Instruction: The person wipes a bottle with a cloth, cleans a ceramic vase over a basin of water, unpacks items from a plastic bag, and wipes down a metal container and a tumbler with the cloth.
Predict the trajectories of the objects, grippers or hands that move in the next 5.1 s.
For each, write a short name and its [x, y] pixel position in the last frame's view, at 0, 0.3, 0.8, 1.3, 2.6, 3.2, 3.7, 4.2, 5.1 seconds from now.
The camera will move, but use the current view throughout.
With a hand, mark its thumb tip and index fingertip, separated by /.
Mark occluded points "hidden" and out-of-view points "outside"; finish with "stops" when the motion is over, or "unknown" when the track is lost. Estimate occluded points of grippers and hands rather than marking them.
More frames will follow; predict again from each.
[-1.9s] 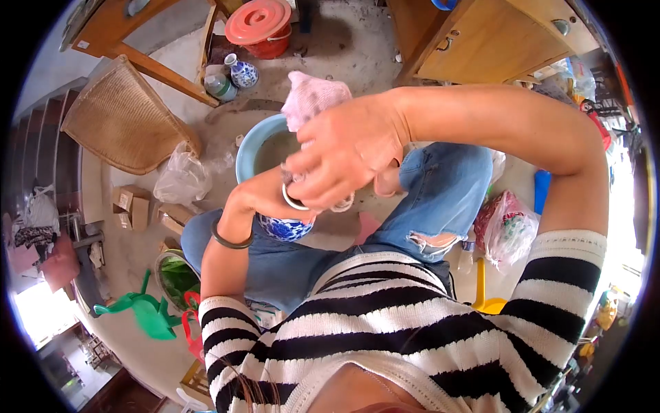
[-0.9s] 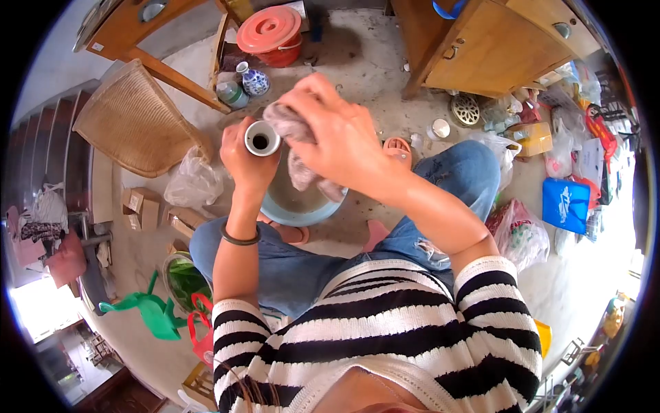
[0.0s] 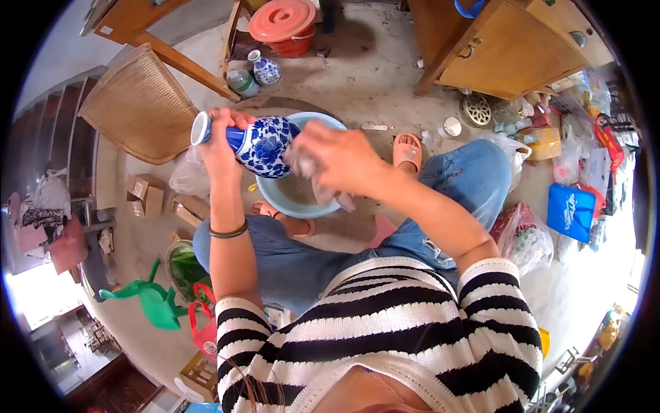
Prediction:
blue and white porcelain vase: [258, 144] [265, 150] [231, 117] [272, 124] hidden hidden hidden hidden hidden
blue and white porcelain vase: [265, 69] [265, 69] [265, 69] [265, 69] [265, 69] [265, 69] [265, 69] [266, 67] [292, 111]
pink cloth: [313, 171] [308, 125] [306, 136] [335, 177] [391, 120] [376, 110] [388, 108] [378, 94] [307, 39]
left hand: [226, 109]/[228, 121] [208, 115]/[219, 129] [171, 112]/[186, 116] [215, 96]/[223, 105] unknown
right hand: [315, 162]/[298, 141] [294, 111]/[285, 92] [318, 97]/[304, 106] [313, 135]/[307, 147] [375, 108]/[372, 93] [361, 105]/[354, 88] [380, 107]/[371, 84] [376, 98]/[364, 75] [289, 45]/[323, 1]

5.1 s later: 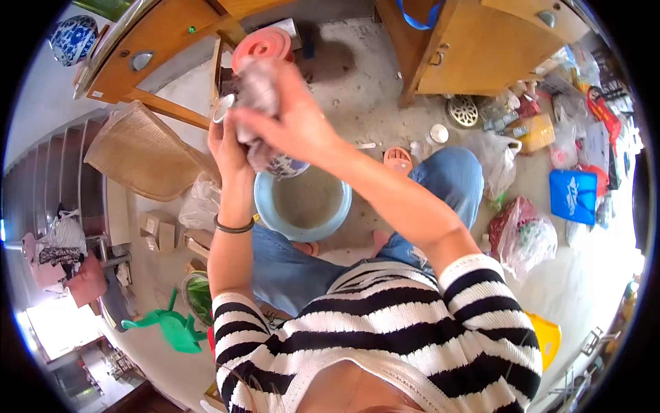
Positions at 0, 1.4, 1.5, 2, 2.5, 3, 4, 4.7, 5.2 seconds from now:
blue and white porcelain vase: [270, 155] [229, 166] [226, 165] [239, 154] [207, 162] [233, 175] [262, 199] [262, 217] [227, 166]
pink cloth: [258, 105] [238, 138] [244, 135] [273, 186] [291, 156] [312, 159] [253, 122] [268, 144] [320, 221]
left hand: [230, 112]/[232, 100] [182, 147]/[210, 137] [169, 154]/[199, 144] [163, 161]/[197, 144] [148, 165]/[178, 145] [165, 155]/[200, 154] [257, 168]/[251, 150] [281, 196]/[276, 179] [264, 165]/[258, 165]
right hand: [244, 114]/[266, 64] [237, 161]/[224, 129] [242, 139]/[246, 122] [287, 140]/[265, 142] [292, 155]/[288, 127] [303, 165]/[300, 151] [230, 111]/[237, 94] [263, 173]/[244, 156] [269, 190]/[277, 215]

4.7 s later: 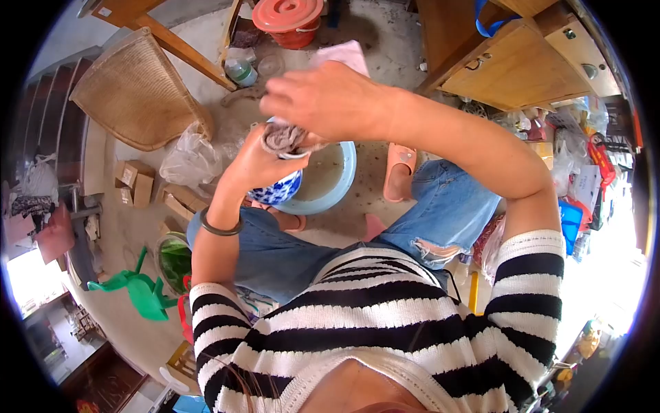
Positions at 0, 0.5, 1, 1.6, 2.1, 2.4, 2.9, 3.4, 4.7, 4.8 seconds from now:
blue and white porcelain vase: [275, 182] [247, 116] [274, 129] [278, 143] [272, 148] [264, 143] [279, 153] [272, 118] [259, 130] [261, 132]
pink cloth: [315, 98] [350, 198] [316, 128] [331, 107] [322, 179] [331, 114] [322, 134] [336, 111] [316, 123] [315, 116]
left hand: [311, 162]/[306, 141] [296, 122]/[291, 120] [292, 128]/[283, 119] [271, 110]/[266, 121] [240, 128]/[235, 124] [246, 113]/[239, 120] [240, 139]/[232, 142] [215, 83]/[253, 76] [186, 98]/[233, 97] [188, 99]/[240, 101]
right hand: [298, 130]/[282, 105] [299, 152]/[297, 183] [294, 132]/[315, 125] [321, 82]/[318, 90] [314, 124]/[304, 135] [290, 135]/[295, 112] [305, 123]/[316, 115] [324, 103]/[317, 102] [311, 124]/[319, 110] [304, 127]/[314, 108]

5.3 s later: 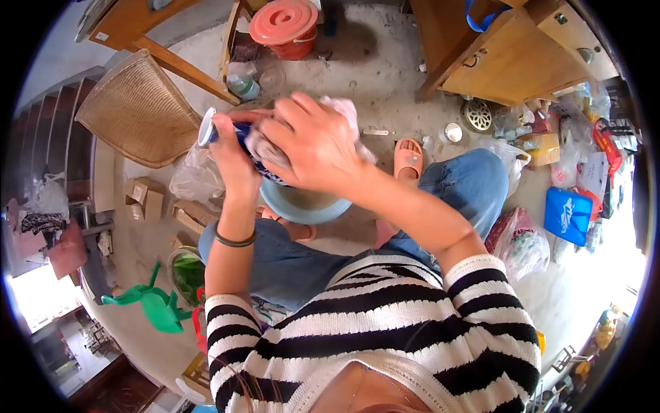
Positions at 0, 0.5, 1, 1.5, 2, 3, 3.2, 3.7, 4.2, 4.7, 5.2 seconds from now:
blue and white porcelain vase: [258, 147] [267, 153] [278, 151] [268, 154] [282, 175] [188, 168] [188, 174] [230, 192] [226, 197] [225, 204] [225, 204]
pink cloth: [304, 132] [311, 139] [323, 147] [343, 132] [253, 125] [349, 109] [349, 94] [346, 87] [339, 97] [333, 56] [291, 123]
left hand: [208, 120]/[250, 120] [204, 123]/[248, 124] [196, 132]/[243, 128] [253, 113]/[260, 123] [276, 147]/[267, 140] [173, 139]/[170, 144] [184, 158]/[172, 162] [223, 185]/[218, 190] [212, 193]/[201, 196] [255, 127]/[256, 115] [327, 162]/[269, 133]
right hand: [275, 151]/[274, 128] [276, 149]/[290, 126] [326, 108]/[308, 115] [339, 107]/[330, 111] [240, 126]/[257, 114] [335, 82]/[346, 77] [335, 71]/[347, 66] [337, 74]/[348, 67] [327, 89]/[336, 79] [343, 21]/[339, 31] [321, 97]/[301, 99]

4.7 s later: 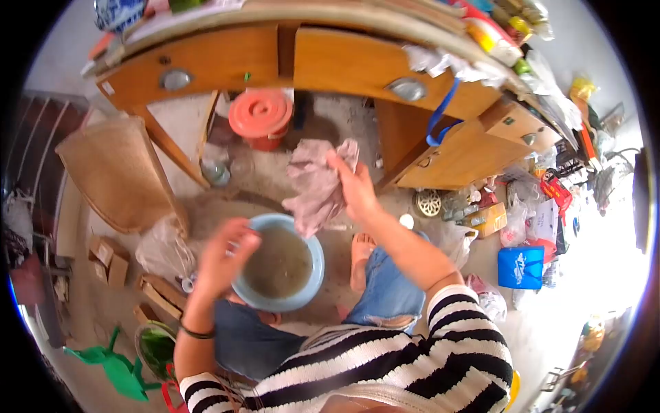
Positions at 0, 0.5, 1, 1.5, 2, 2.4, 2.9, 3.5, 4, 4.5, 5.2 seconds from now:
pink cloth: [319, 183] [287, 232] [259, 256] [254, 261] [246, 265] [245, 268] [215, 274] [267, 274] [128, 294] [174, 298] [161, 298]
left hand: [251, 240]/[249, 227] [315, 276]/[265, 248] [253, 263]/[244, 252] [249, 266]/[249, 262] [236, 276]/[231, 271] [235, 277]/[237, 275] [204, 289]/[208, 282] [282, 297]/[249, 283] [139, 314]/[120, 308] [170, 300]/[151, 296] [187, 246]/[181, 250]
right hand: [331, 153]/[324, 157] [309, 222]/[289, 217] [264, 283]/[254, 252] [258, 273]/[250, 252] [268, 263]/[268, 249] [335, 262]/[332, 254] [297, 264]/[296, 255] [279, 267]/[261, 265] [290, 274]/[285, 259] [308, 258]/[304, 254] [209, 239]/[201, 226]

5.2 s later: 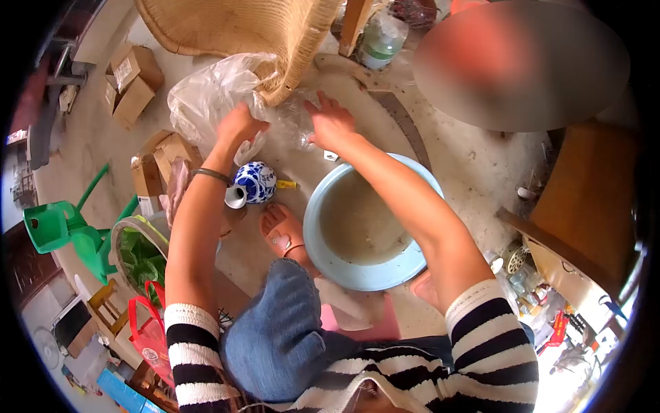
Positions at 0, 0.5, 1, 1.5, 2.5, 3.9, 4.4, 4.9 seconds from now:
translucent white plastic bag: [217, 101] [217, 105] [218, 105] [224, 111] [216, 81] [217, 99] [210, 96] [161, 161]
clear plastic wrapper: [298, 122] [328, 125] [343, 144] [339, 154] [331, 153] [305, 159] [258, 137] [220, 135]
small white plastic scrap: [331, 156] [331, 156] hidden hidden [319, 141] hidden [258, 123] hidden
small yellow wrapper: [287, 185] [287, 185] [287, 185] [287, 185] [287, 185] [298, 138] [255, 104] hidden
left hand: [266, 123]/[249, 120] [252, 118]/[234, 99] [251, 111]/[235, 97] [230, 84]/[230, 81] [135, 70]/[146, 62] [167, 82]/[176, 84] [178, 97]/[181, 87] [204, 250]/[194, 230]
right hand: [311, 133]/[310, 106] [341, 111]/[338, 105] [348, 126]/[348, 124] [351, 151]/[351, 148] [331, 145]/[330, 139] [308, 146]/[308, 145] [262, 125]/[263, 118] [200, 109]/[199, 109]

